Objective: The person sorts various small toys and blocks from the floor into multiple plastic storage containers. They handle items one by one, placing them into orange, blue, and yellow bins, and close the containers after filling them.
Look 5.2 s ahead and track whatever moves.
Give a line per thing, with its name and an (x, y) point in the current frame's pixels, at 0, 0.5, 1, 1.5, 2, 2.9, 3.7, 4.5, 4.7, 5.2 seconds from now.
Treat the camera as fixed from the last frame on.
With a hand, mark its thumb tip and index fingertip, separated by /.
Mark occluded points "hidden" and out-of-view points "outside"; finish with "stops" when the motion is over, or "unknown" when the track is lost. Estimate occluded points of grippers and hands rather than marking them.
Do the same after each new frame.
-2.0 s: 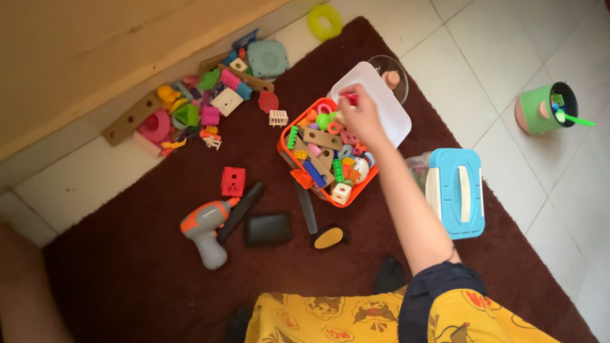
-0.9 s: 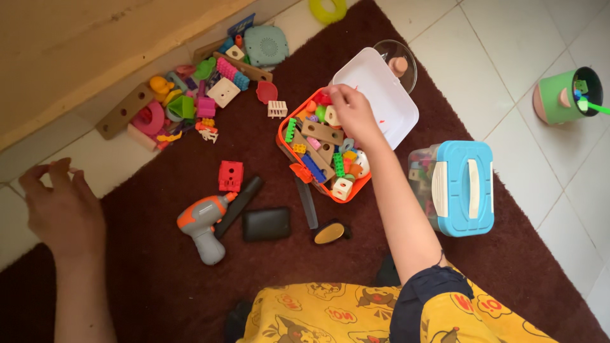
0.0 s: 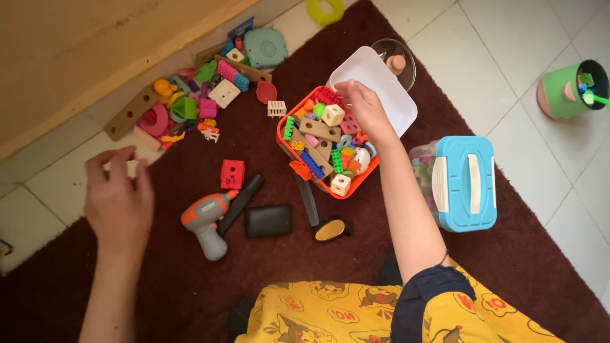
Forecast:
small orange piece: (205, 160) (310, 153) (360, 139) hidden hidden hidden hidden hidden hidden hidden
yellow rubber duck: hidden hidden hidden outside outside (83, 244) outside outside outside outside
left hand: (145, 161)/(134, 151) (316, 169)/(313, 135) (310, 169)/(306, 138) (182, 160)/(167, 144) (14, 225)/outside (30, 254)/(3, 260) outside outside outside outside
right hand: (352, 81)/(336, 87) (319, 155)/(314, 142) (359, 143)/(367, 143) (358, 119)/(362, 116) (195, 189)/(197, 183) (103, 197)/(96, 203) outside/(8, 322) outside outside outside

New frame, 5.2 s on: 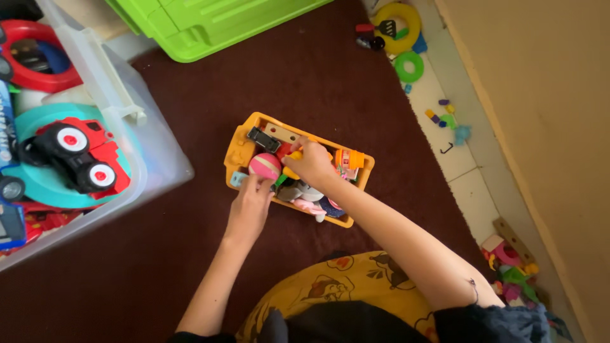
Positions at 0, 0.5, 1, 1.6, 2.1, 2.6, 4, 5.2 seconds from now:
black toy spatula with small dark toys: (376, 34) (376, 34) (376, 34) (366, 67) (432, 146) (426, 173) (473, 198) (432, 203)
green ring: (409, 67) (409, 67) (409, 67) (409, 67) (409, 67) (409, 67) (414, 93) (396, 180)
pink striped ball: (265, 168) (265, 169) (276, 181) (276, 181) hidden hidden hidden hidden
left hand: (272, 194)/(273, 180) (270, 182)/(268, 174) (359, 94)/(366, 79) (369, 85)/(374, 75) (431, 157)/(437, 151) (436, 131)/(423, 135) (409, 106)/(416, 99) (386, 71)/(385, 68)
right hand: (285, 161)/(296, 151) (297, 145)/(301, 148) (415, 126)/(413, 131) (443, 170)/(439, 171) (459, 155)/(426, 151) (448, 159)/(426, 162) (506, 191)/(475, 191) (439, 185)/(424, 199)

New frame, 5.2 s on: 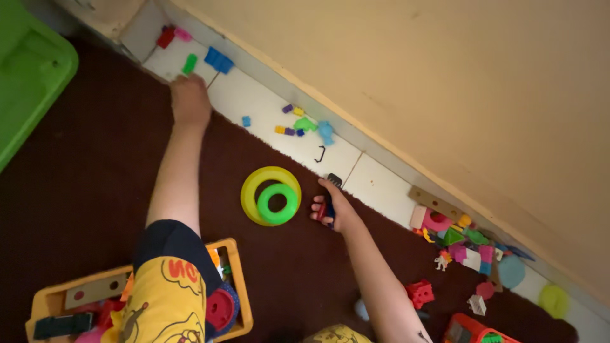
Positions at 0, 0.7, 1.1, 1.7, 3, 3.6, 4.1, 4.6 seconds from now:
black toy spatula with small dark toys: (328, 198) (330, 198) (328, 198) (327, 200) (328, 202) (331, 201) (333, 229) (329, 241)
handful of blue, green and yellow blocks: (218, 61) (218, 61) (218, 61) (248, 85) (290, 121) (294, 131) (297, 136) (268, 125)
red and pink blocks: (173, 36) (173, 36) hidden hidden (284, 106) (289, 115) (293, 125) (282, 143)
left hand: (197, 86)/(194, 83) (194, 51)/(176, 44) (201, 42)/(182, 32) (244, 85)/(230, 66) (306, 141)/(296, 113) (300, 146)/(297, 124) (294, 142)/(298, 131) (283, 131)/(278, 130)
right hand: (323, 180)/(319, 200) (322, 181)/(324, 205) (318, 182)/(322, 206) (316, 184)/(321, 207) (319, 184)/(319, 208) (323, 183)/(319, 209) (335, 205)/(324, 224) (340, 213)/(328, 232)

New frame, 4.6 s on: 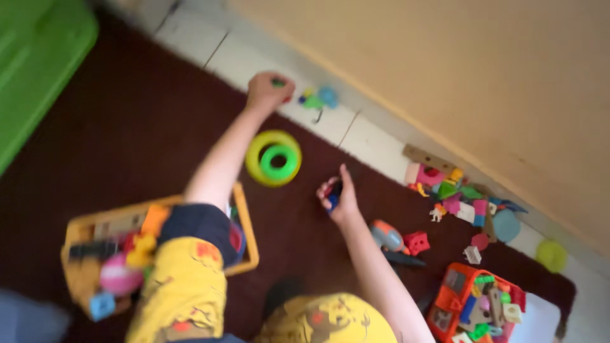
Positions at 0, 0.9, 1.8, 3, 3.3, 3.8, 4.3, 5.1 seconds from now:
black toy spatula with small dark toys: (335, 191) (271, 209) (270, 213) (273, 211) (274, 211) (277, 210) (292, 203) (355, 184)
handful of blue, green and yellow blocks: (278, 85) (64, 337) (129, 308) (144, 297) (140, 301) (140, 301) (140, 301) hidden
left hand: (292, 90)/(288, 90) (61, 310)/(72, 302) (107, 310)/(128, 288) (132, 310)/(151, 291) (132, 318)/(154, 296) (129, 318)/(151, 294) (179, 286)/(167, 263) (281, 99)/(276, 84)
right hand: (344, 166)/(333, 184) (268, 181)/(264, 205) (266, 186)/(262, 209) (269, 185)/(266, 207) (270, 185)/(267, 206) (272, 184)/(269, 204) (293, 176)/(288, 193) (360, 167)/(350, 178)

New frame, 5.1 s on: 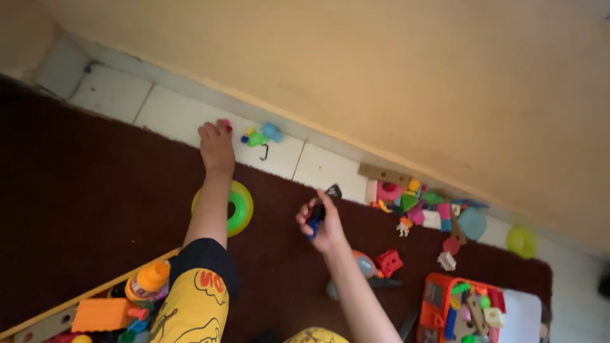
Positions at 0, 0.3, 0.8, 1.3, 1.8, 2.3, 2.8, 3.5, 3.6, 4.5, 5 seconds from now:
black toy spatula with small dark toys: (320, 210) (319, 207) (330, 199) (343, 203) (354, 218) (367, 221) (370, 222) (402, 239) (429, 250) outside outside
red and pink blocks: (225, 126) (230, 127) (333, 206) (334, 214) (341, 214) (355, 217) (356, 217) (385, 229) (409, 236) outside outside
tiny light blue block: hidden hidden hidden hidden (332, 225) (348, 227) (349, 228) (379, 241) (406, 251) outside outside
light blue toy figure with small blocks: (272, 131) (272, 131) (272, 131) (272, 131) (272, 131) (274, 133) (276, 137) (275, 130) (285, 138) outside outside
left hand: (228, 132)/(218, 118) (232, 139)/(233, 122) (323, 220)/(337, 200) (328, 231)/(336, 206) (289, 159)/(279, 128) (281, 147)/(279, 133) (268, 147)/(279, 137) (277, 141)/(278, 125) (295, 152)/(290, 135) outside/(529, 341) outside
right hand: (321, 190)/(314, 204) (322, 186)/(314, 199) (327, 196)/(315, 196) (334, 199)/(321, 199) (353, 203)/(343, 206) (368, 207)/(357, 210) (371, 208)/(360, 211) (402, 220)/(389, 225) (431, 227)/(414, 234) outside outside

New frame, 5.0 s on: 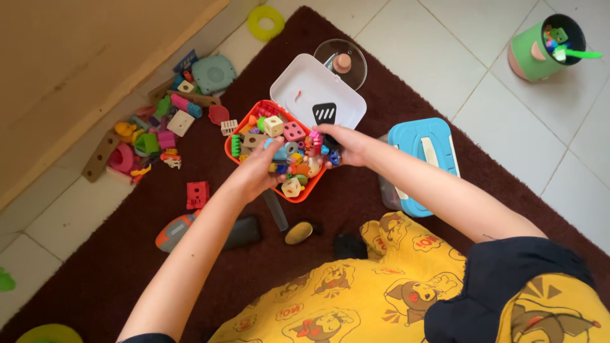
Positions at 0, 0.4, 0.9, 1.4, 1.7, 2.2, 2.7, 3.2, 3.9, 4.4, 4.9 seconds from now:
black toy spatula with small dark toys: (328, 131) (323, 134) (315, 105) (190, 163) (197, 163) (195, 171) stops
red and pink blocks: (315, 143) (306, 151) (298, 156) (298, 156) (298, 156) (298, 156) (298, 156) (298, 156) hidden hidden hidden
light blue toy figure with small blocks: (276, 151) (286, 156) (267, 144) (177, 174) (163, 200) stops
orange toy case with white hinged lid: (295, 129) (295, 129) (295, 129) (295, 129) (295, 129) (295, 129) (295, 129) (293, 126) (269, 146) (262, 148) (258, 153)
left hand: (278, 139)/(283, 143) (286, 144)/(291, 145) (260, 129)/(274, 122) (165, 163)/(171, 159) (170, 196)/(166, 188) (170, 192)/(166, 186) (207, 165)/(204, 161) (238, 172)/(237, 165) (253, 184)/(226, 163) (251, 183)/(224, 164) (251, 193)/(231, 168)
right hand: (315, 127)/(311, 142) (314, 139)/(311, 147) (300, 114)/(304, 126) (178, 163)/(191, 172) (192, 170)/(204, 168) (223, 139)/(216, 123) (325, 96)/(332, 78) (345, 86)/(349, 68) (267, 167)/(263, 151) (255, 184)/(249, 172) (257, 188)/(226, 153)

